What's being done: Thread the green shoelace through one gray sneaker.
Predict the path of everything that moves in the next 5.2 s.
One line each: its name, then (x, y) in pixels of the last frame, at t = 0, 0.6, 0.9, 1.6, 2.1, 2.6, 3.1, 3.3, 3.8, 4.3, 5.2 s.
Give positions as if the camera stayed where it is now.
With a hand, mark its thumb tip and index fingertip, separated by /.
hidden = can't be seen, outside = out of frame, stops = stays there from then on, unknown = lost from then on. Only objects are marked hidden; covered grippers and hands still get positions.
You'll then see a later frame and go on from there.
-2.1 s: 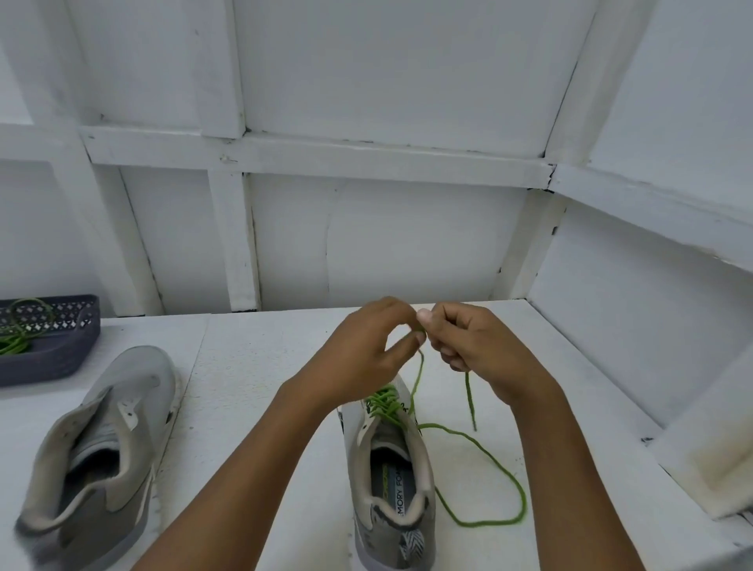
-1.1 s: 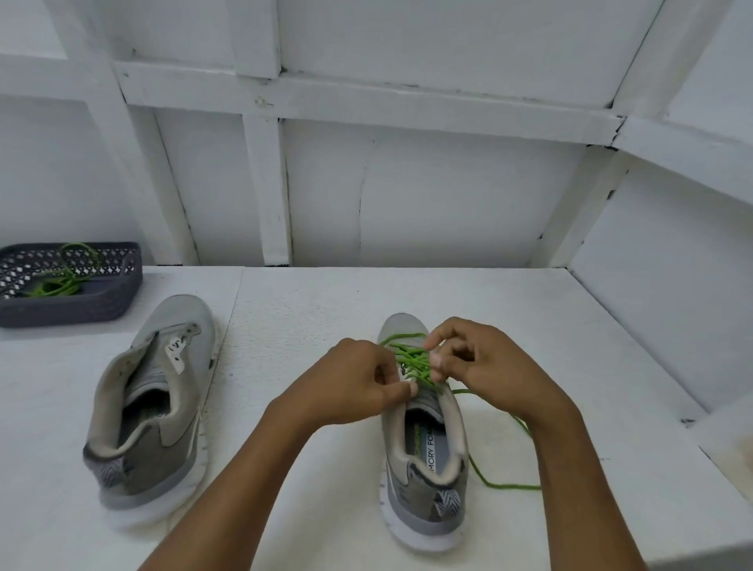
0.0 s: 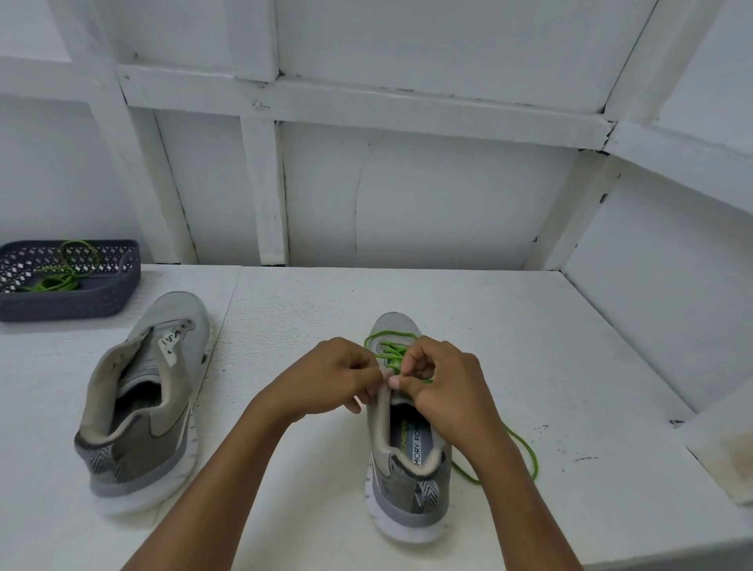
green shoelace: (392, 352) (392, 354) (395, 354) (404, 364) (407, 363) (409, 365) (406, 365) (407, 364) (396, 358) (397, 359) (405, 364)
left hand: (386, 368)/(375, 393) (376, 372)/(376, 389) (365, 365)/(370, 377) (332, 328)/(330, 336) (340, 312)/(346, 326) (343, 331)/(342, 338) (363, 359)/(363, 361) (380, 385)/(382, 380) (377, 362)/(379, 384) (374, 370)/(373, 387) (374, 360)/(364, 391)
right hand: (389, 381)/(403, 377) (386, 384)/(403, 382) (402, 389)/(402, 380) (415, 400)/(440, 350) (444, 391)/(460, 407) (453, 388)/(470, 408) (459, 381)/(464, 386) (421, 383)/(422, 374) (404, 366)/(403, 372) (404, 379)/(406, 379) (438, 350)/(428, 355)

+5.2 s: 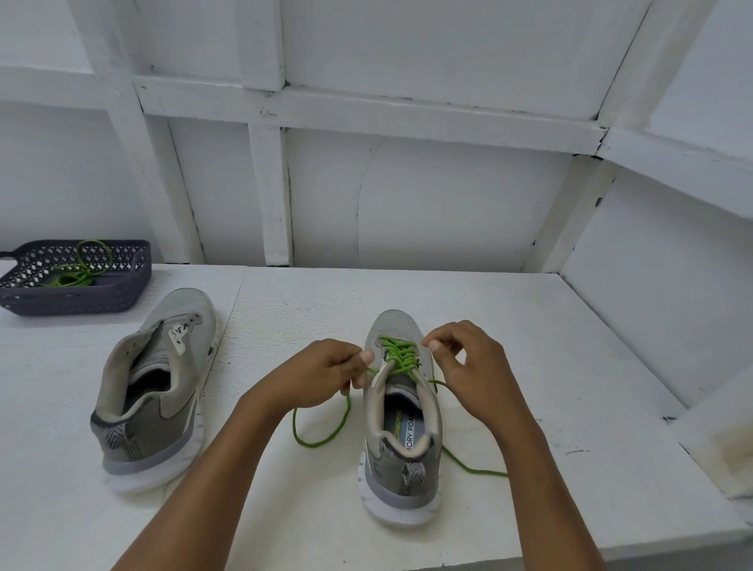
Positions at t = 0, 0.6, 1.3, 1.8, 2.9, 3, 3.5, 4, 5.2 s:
left hand: (371, 352)/(362, 382) (371, 361)/(373, 377) (379, 372)/(375, 375) (387, 367)/(377, 380) (384, 369)/(378, 380) (382, 368)/(379, 380) (369, 376)/(375, 378) (361, 367)/(366, 369) (375, 361)/(376, 340)
right hand: (433, 343)/(423, 346) (421, 373)/(424, 378) (405, 368)/(406, 369) (418, 359)/(420, 365) (412, 370)/(410, 371) (420, 368)/(415, 369) (409, 371)/(408, 373) (408, 372)/(415, 358) (423, 369)/(430, 344)

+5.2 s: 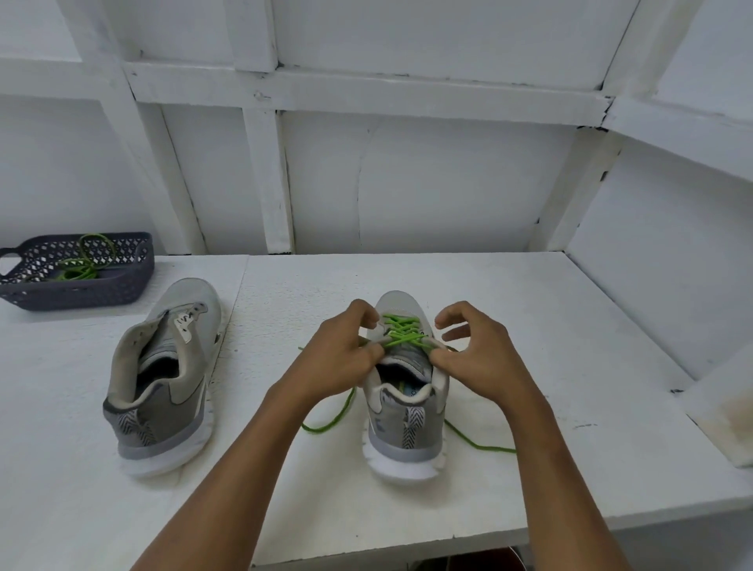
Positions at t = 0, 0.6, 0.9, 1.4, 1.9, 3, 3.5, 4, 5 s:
left hand: (380, 343)/(381, 322) (364, 340)/(348, 361) (378, 317)/(387, 317) (366, 317)/(372, 324) (382, 328)/(389, 321) (377, 315)/(367, 316) (383, 323)/(383, 331) (379, 327)/(383, 325) (372, 320)/(362, 333)
right hand: (428, 350)/(435, 324) (449, 333)/(469, 362) (419, 330)/(409, 325) (415, 313)/(409, 317) (402, 329)/(399, 321) (409, 320)/(417, 316) (406, 328)/(406, 330) (410, 328)/(407, 328) (412, 325)/(422, 333)

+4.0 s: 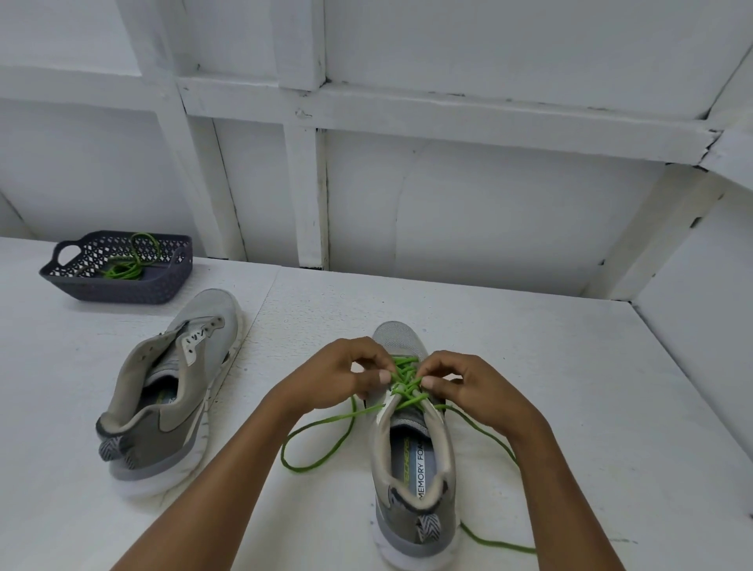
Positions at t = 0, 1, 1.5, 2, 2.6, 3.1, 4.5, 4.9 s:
gray sneaker: (411, 444) (413, 441) (412, 443) (414, 444) (413, 446) (416, 427) (403, 439) (401, 439)
left hand: (387, 375)/(391, 375) (380, 366)/(367, 379) (398, 379)/(403, 380) (388, 367)/(396, 363) (395, 382)/(397, 380) (386, 362)/(385, 365) (395, 372)/(394, 379) (382, 374)/(375, 387)
right hand: (423, 381)/(418, 383) (425, 378)/(435, 390) (417, 387)/(414, 387) (436, 394)/(429, 387) (423, 390)/(422, 390) (430, 371)/(432, 379) (428, 387)/(429, 389) (438, 383)/(439, 390)

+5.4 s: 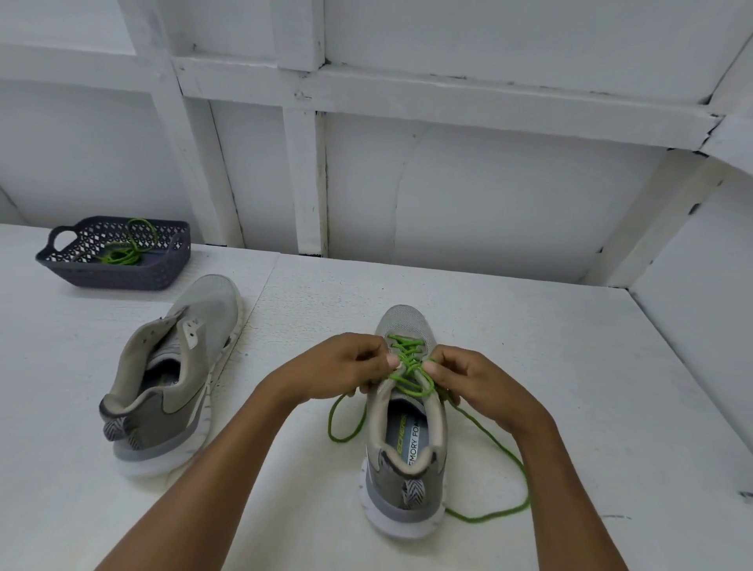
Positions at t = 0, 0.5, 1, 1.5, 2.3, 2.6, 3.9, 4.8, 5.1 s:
left hand: (399, 361)/(378, 375) (368, 359)/(343, 373) (347, 313)/(346, 334) (392, 375)/(372, 388) (369, 374)/(358, 398) (379, 362)/(373, 380) (407, 301)/(410, 304) (346, 358)/(347, 355) (357, 358)/(367, 343)
right hand: (420, 363)/(433, 383) (446, 367)/(453, 386) (473, 340)/(480, 367) (433, 382)/(441, 398) (457, 355)/(465, 420) (435, 382)/(438, 388) (460, 282)/(459, 263) (467, 341)/(469, 375) (460, 372)/(480, 380)

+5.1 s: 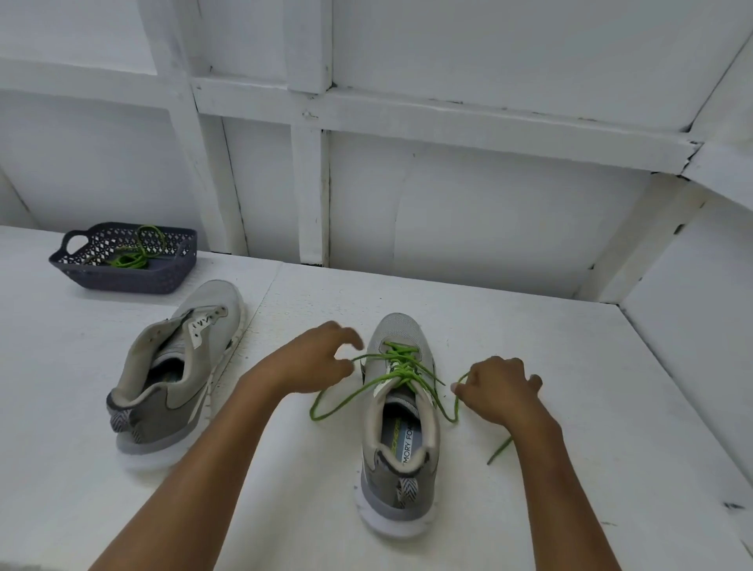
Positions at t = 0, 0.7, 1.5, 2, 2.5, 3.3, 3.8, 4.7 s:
left hand: (354, 362)/(363, 348) (363, 384)/(344, 394) (390, 313)/(413, 308) (400, 314)/(398, 314) (412, 308)/(420, 315) (414, 332)/(417, 329) (384, 331)/(378, 342) (329, 322)/(323, 346)
right hand: (453, 379)/(472, 388) (434, 389)/(446, 401) (438, 313)/(414, 307) (422, 320)/(424, 313) (407, 328)/(425, 324) (419, 329)/(405, 334) (454, 312)/(465, 329) (461, 334)/(470, 358)

